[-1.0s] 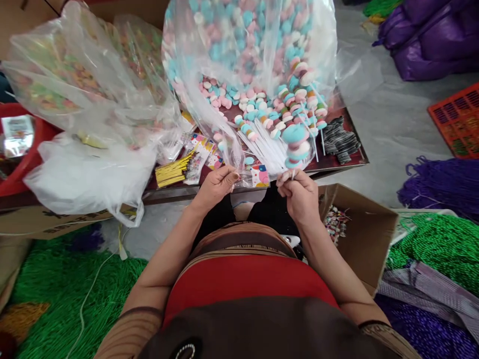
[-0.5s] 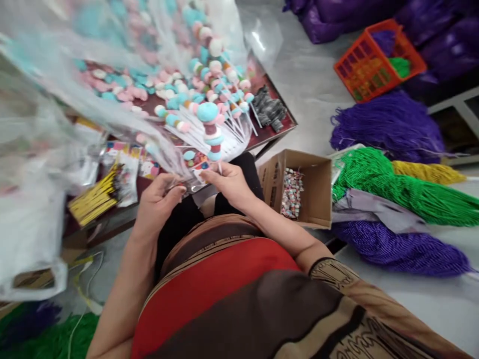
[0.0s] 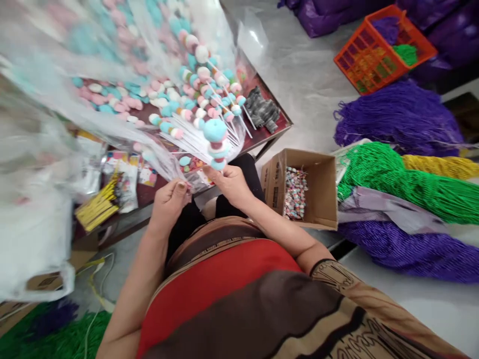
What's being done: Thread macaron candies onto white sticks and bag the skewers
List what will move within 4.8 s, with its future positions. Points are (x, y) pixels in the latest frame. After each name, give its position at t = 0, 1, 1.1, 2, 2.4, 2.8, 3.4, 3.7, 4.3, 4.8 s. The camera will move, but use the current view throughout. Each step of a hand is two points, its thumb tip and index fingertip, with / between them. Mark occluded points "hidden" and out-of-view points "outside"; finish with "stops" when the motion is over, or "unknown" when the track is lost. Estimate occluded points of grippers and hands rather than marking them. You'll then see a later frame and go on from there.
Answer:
macaron candy skewer on a white stick: (217, 147) (221, 170) (222, 172) (231, 177) (230, 174) (231, 172) (226, 181) (217, 174) (191, 176) (174, 184)
small clear wrapper bag with colorful print: (196, 181) (182, 188) (182, 187) (191, 191) (190, 189) (192, 188) (193, 192) (172, 186) (123, 167) (91, 168)
left hand: (185, 181)/(188, 191) (152, 194)/(168, 204) (155, 193)/(169, 204) (168, 193)/(180, 205) (166, 191)/(175, 204) (171, 188)/(179, 201) (176, 188)/(179, 201) (105, 181)/(173, 166) (156, 173)/(182, 167) (103, 180)/(145, 151)
right hand: (201, 163)/(210, 181) (243, 173)/(239, 174) (244, 172)/(240, 173) (250, 170)/(250, 172) (253, 165)/(253, 167) (253, 166)/(255, 168) (244, 174)/(242, 174) (239, 176)/(239, 178) (224, 183)/(223, 184) (211, 192)/(211, 194)

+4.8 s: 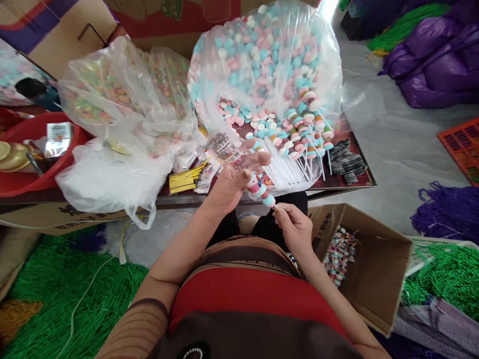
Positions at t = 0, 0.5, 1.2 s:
macaron candy skewer on a white stick: (258, 188) (247, 180) (251, 188)
small clear wrapper bag with colorful print: (233, 157) (229, 146) (231, 165)
left hand: (249, 169)/(259, 158) (264, 165)/(255, 174) (256, 164)/(253, 171)
right hand: (275, 208)/(271, 211) (261, 210)/(256, 208) (263, 201)/(258, 207)

